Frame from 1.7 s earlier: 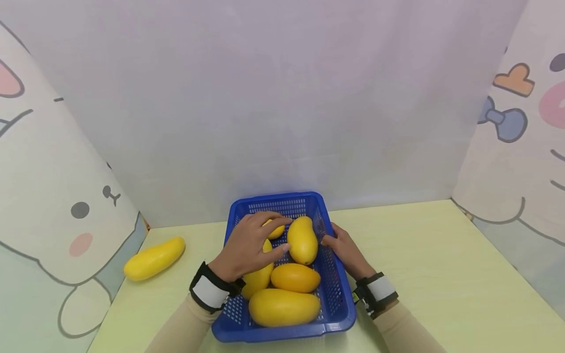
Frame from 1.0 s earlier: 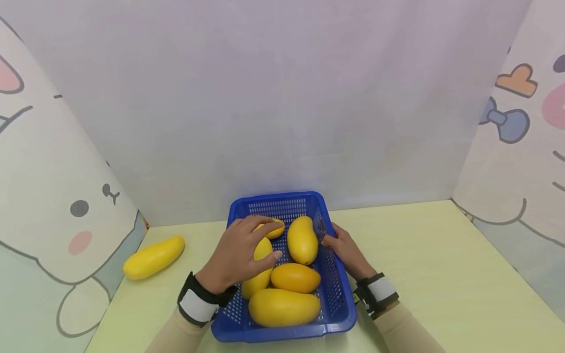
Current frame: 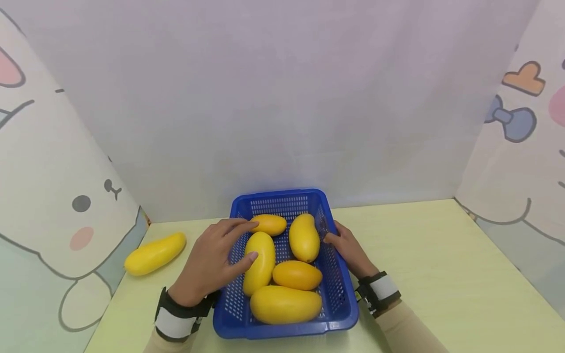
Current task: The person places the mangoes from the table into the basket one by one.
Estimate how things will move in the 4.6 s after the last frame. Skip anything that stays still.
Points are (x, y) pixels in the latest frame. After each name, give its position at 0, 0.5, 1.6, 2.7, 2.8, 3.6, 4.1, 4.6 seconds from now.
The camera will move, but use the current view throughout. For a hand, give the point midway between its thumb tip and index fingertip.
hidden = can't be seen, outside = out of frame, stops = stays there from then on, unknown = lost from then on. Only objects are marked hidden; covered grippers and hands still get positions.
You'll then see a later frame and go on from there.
long yellow mango: (156, 254) (156, 254) (156, 254) (156, 254) (156, 254) (170, 240) stops
left hand: (261, 238) (247, 233) (208, 219) (183, 226) (181, 228) (178, 239) (177, 243) (176, 245)

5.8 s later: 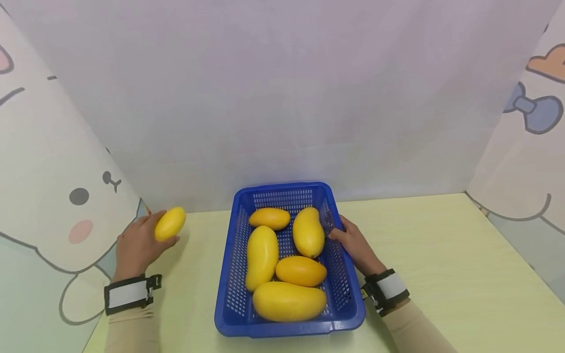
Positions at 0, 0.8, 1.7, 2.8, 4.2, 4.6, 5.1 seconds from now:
long yellow mango: (166, 227) (168, 221) (171, 216) (181, 214) (194, 216) (202, 219) (215, 222)
left hand: (175, 226) (178, 219) (181, 215) (192, 212) (205, 215) (213, 219) (225, 222)

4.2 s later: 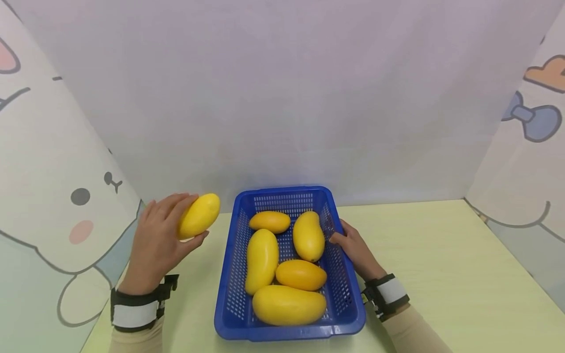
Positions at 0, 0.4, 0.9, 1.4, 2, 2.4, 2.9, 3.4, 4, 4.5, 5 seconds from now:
long yellow mango: (195, 218) (203, 221) (216, 223) (226, 228) (238, 235) (243, 237) (251, 240) (261, 247) (265, 246) (279, 246) (293, 247)
left hand: (206, 217) (214, 220) (226, 224) (235, 228) (247, 236) (251, 238) (258, 242) (266, 248) (270, 246) (287, 247) (300, 248)

